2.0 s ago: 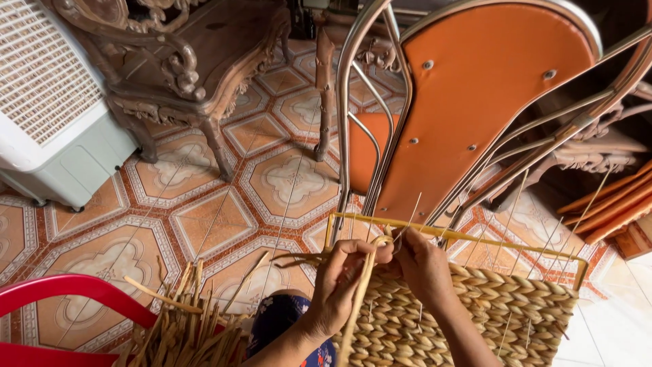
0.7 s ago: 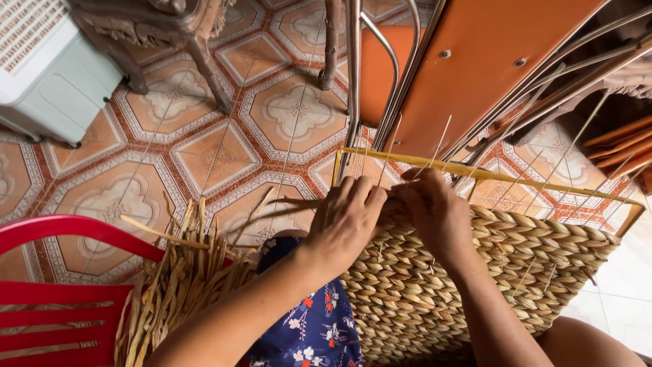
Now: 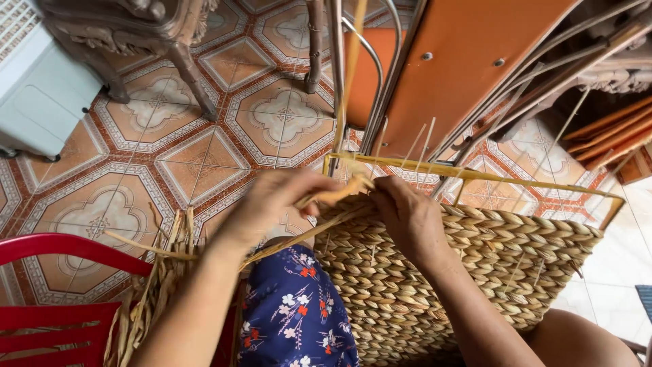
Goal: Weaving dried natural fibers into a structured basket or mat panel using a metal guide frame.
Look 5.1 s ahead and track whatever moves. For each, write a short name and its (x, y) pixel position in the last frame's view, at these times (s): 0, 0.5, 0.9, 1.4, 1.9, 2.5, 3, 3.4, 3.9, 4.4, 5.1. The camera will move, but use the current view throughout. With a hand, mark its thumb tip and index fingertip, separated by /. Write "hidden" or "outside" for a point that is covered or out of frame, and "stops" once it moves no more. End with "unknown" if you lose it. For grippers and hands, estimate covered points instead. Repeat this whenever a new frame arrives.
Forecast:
woven fiber panel on yellow metal frame: (453, 270) (448, 267) (446, 263) (451, 266) (447, 258) (444, 259) (447, 260) (446, 260) (445, 265) stops
long dried fiber strand: (285, 243) (374, 254) (353, 203) (281, 267) (260, 212) (248, 201) (202, 202) (267, 182) (218, 208) (333, 208) (326, 216)
tapered dried fiber strand: (348, 92) (367, 164) (398, 129) (318, 197) (268, 186) (373, 172) (331, 199) (268, 199) (277, 164) (243, 249) (331, 199)
left hand: (314, 184)/(332, 193) (371, 219)/(371, 216) (346, 197)/(348, 188) (278, 200)/(277, 200) (335, 196)/(340, 187) (358, 193)/(355, 190) (318, 193)/(314, 187) (326, 200)/(328, 186) (337, 222)/(321, 205) (345, 190)/(338, 190) (323, 199)/(318, 191)
right hand: (374, 195)/(375, 189) (377, 187)/(376, 183) (368, 198)/(364, 187) (378, 187)/(381, 185) (385, 193)/(382, 185) (373, 183)/(374, 179) (358, 188)/(357, 181) (374, 184)/(373, 183) (350, 184)/(351, 178) (360, 184)/(356, 176) (348, 189)/(349, 184)

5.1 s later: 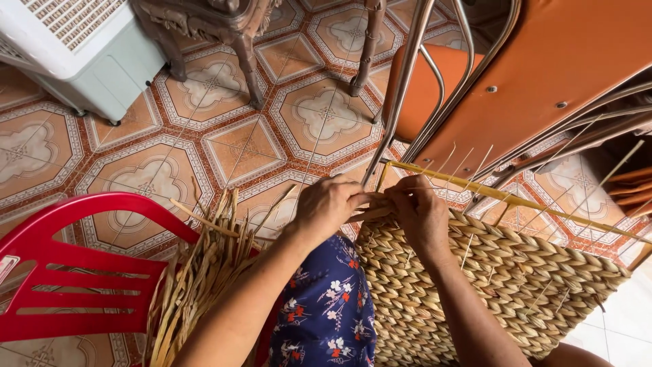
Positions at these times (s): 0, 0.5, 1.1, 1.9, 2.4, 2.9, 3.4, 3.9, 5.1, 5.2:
woven fiber panel on yellow metal frame: (479, 285) (471, 284) (466, 279) (467, 281) (465, 278) (458, 286) (457, 280) stops
long dried fiber strand: (365, 214) (286, 221) (324, 116) (367, 200) (349, 209) (365, 208) (363, 198) (382, 176) (366, 197) (367, 192)
tapered dried fiber strand: (372, 199) (373, 211) (373, 202) (373, 191) (343, 163) (327, 169) (309, 126) (342, 150) (327, 174) (329, 172)
left hand: (364, 197)/(359, 189) (361, 212)/(364, 198) (380, 206)/(369, 188) (372, 186)/(380, 187) (322, 162)/(328, 164) (367, 211)/(363, 203) (358, 197)/(362, 192) (367, 200)/(374, 204) (361, 190)/(370, 195) (361, 189)/(369, 195)
right hand: (393, 192)/(395, 187) (419, 208)/(415, 205) (386, 191)/(394, 185) (381, 208)/(384, 192) (388, 231)/(377, 221) (356, 179)/(367, 182) (360, 180)/(366, 182) (390, 184)/(390, 186) (367, 174)/(376, 175) (375, 173)/(383, 175)

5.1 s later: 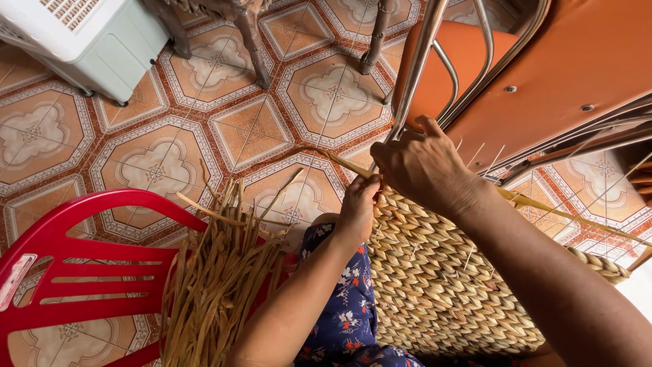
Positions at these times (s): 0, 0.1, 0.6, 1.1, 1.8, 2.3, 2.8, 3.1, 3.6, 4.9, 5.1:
woven fiber panel on yellow metal frame: (477, 273) (479, 273) (478, 273) (480, 276) (484, 272) (483, 272) (484, 274) (483, 273) (455, 262) (463, 262) (463, 262)
long dried fiber strand: (383, 186) (384, 180) (386, 182) (392, 198) (397, 240) (399, 228) (422, 198) (434, 188) (430, 213) (433, 209) (433, 209)
tapered dried fiber strand: (341, 161) (344, 159) (348, 151) (340, 231) (408, 143) (432, 195) (508, 242) (450, 181) (444, 189) (476, 224) (476, 224)
left hand: (378, 177)/(386, 183) (378, 176)/(385, 183) (382, 168)/(385, 179) (375, 192)/(389, 174) (395, 178)/(397, 174) (414, 184)/(418, 177) (406, 177)/(409, 178) (411, 187)/(412, 180) (417, 175)/(418, 180) (217, 226)/(230, 207) (219, 218)/(226, 208)
right hand: (385, 162)/(395, 163) (394, 161)/(402, 163) (392, 176)/(414, 173) (410, 240)/(405, 220) (411, 191)/(413, 182) (447, 207)/(458, 201) (423, 219)/(420, 204) (448, 193)/(443, 182) (439, 199)/(445, 183) (521, 257)/(518, 250) (501, 253)/(500, 250)

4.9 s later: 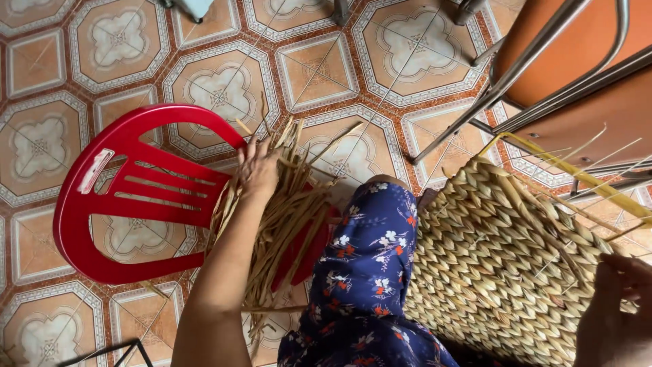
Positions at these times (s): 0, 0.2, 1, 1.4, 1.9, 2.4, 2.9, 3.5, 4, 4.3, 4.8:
woven fiber panel on yellow metal frame: (520, 265) (520, 265) (520, 265) (520, 265) (536, 286) (550, 289) (546, 287) (543, 292) (540, 289) (532, 284) (539, 287)
long dried fiber strand: (525, 209) (525, 209) (525, 209) (525, 209) (540, 218) (526, 189) (523, 210) outside (565, 204) (549, 207) (546, 215)
tapered dried fiber strand: (560, 240) (560, 240) (560, 240) (560, 240) (576, 278) (594, 285) (598, 291) (512, 195) (635, 308) (528, 211) (530, 213)
thick pale dried fiber strand: (277, 178) (277, 177) (512, 258) (566, 341) (604, 332) (651, 321) outside outside (554, 285) (558, 297) (637, 349)
left hand: (267, 165)/(282, 150) (270, 159)/(278, 150) (424, 340)/(420, 334) (437, 340)/(437, 333) (496, 171)/(500, 162) (494, 177)/(502, 173) (510, 168)/(513, 161) (507, 177)/(511, 171) (517, 178)/(519, 179) (524, 179)/(526, 176) (526, 185)/(525, 178)
right hand: (602, 288)/(601, 280) (579, 277)/(578, 274) (557, 206)/(531, 176) outside outside (521, 185)/(536, 171) (525, 205)/(543, 198) (546, 199)/(548, 191) (561, 218)/(582, 205) (554, 227)/(569, 237) (536, 239)/(537, 231)

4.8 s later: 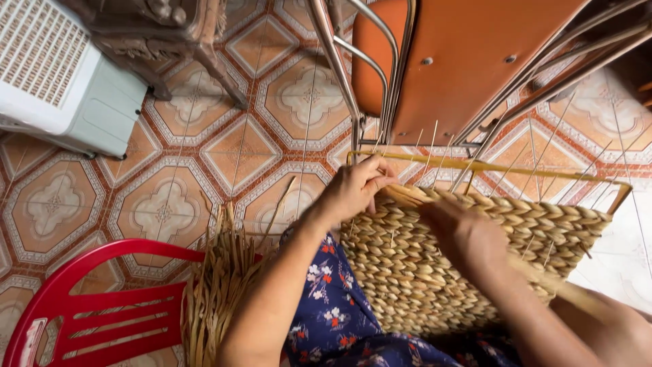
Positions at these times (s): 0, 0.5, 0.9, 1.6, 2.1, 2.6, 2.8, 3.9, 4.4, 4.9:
long dried fiber strand: (407, 199) (398, 197) (414, 211) (408, 213) (414, 182) (498, 184) (465, 147) (538, 175) (520, 183) (521, 182)
tapered dried fiber strand: (418, 196) (422, 207) (426, 216) (417, 203) hidden hidden hidden (443, 238) (411, 219) (421, 211)
thick pale dried fiber strand: (530, 271) (523, 152) (538, 217) (527, 237) (554, 247) (543, 258) (562, 313) (456, 274) (475, 345) (509, 334)
left hand: (390, 180)/(389, 174) (389, 179)/(392, 172) (396, 181)/(401, 181) (406, 179)/(405, 168) (417, 185)/(417, 182) (402, 181)/(405, 174) (413, 179)/(415, 173) (424, 190)/(425, 179) (422, 177)/(422, 172) (429, 182)/(431, 182)
right hand: (421, 218)/(422, 210) (415, 184)/(416, 174) (431, 195)/(427, 177) (413, 220)/(429, 207) (426, 191)/(432, 185) (430, 182)/(432, 173) (441, 190)/(434, 190) (441, 195)/(451, 187) (418, 228)/(425, 223) (443, 232)/(442, 222)

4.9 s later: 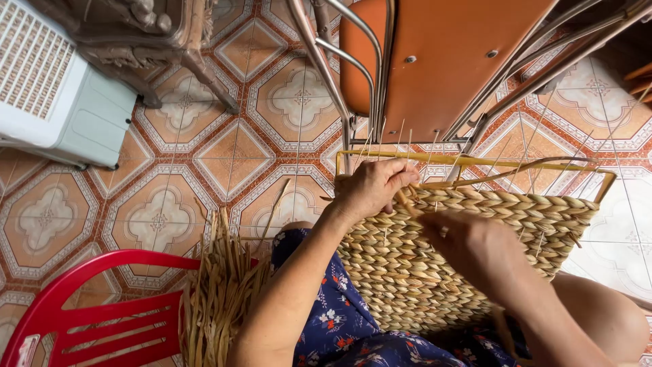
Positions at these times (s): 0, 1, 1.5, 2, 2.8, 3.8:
woven fiber panel on yellow metal frame: (456, 247) (439, 240) (439, 240) (439, 240) (458, 235) (467, 239)
long dried fiber strand: (509, 172) (504, 172) (504, 172) (504, 172) (504, 172) (530, 160)
tapered dried fiber strand: (407, 206) (421, 217) (421, 217) (421, 217) (428, 221) (412, 191)
thick pale dried fiber strand: (499, 321) (442, 259) (442, 259) (442, 259) (467, 278) (484, 311)
slender pale dried fiber strand: hidden (221, 240) (230, 227) (222, 198) hidden (565, 262)
left hand: (414, 177)/(416, 177) (224, 254)/(224, 250) (234, 241)/(234, 239) (217, 211)/(220, 211) (410, 179)/(408, 167) (410, 172)/(404, 165)
right hand: (430, 225)/(429, 216) (494, 239)/(492, 236) (490, 248)/(488, 243) (462, 238)/(464, 214) unknown

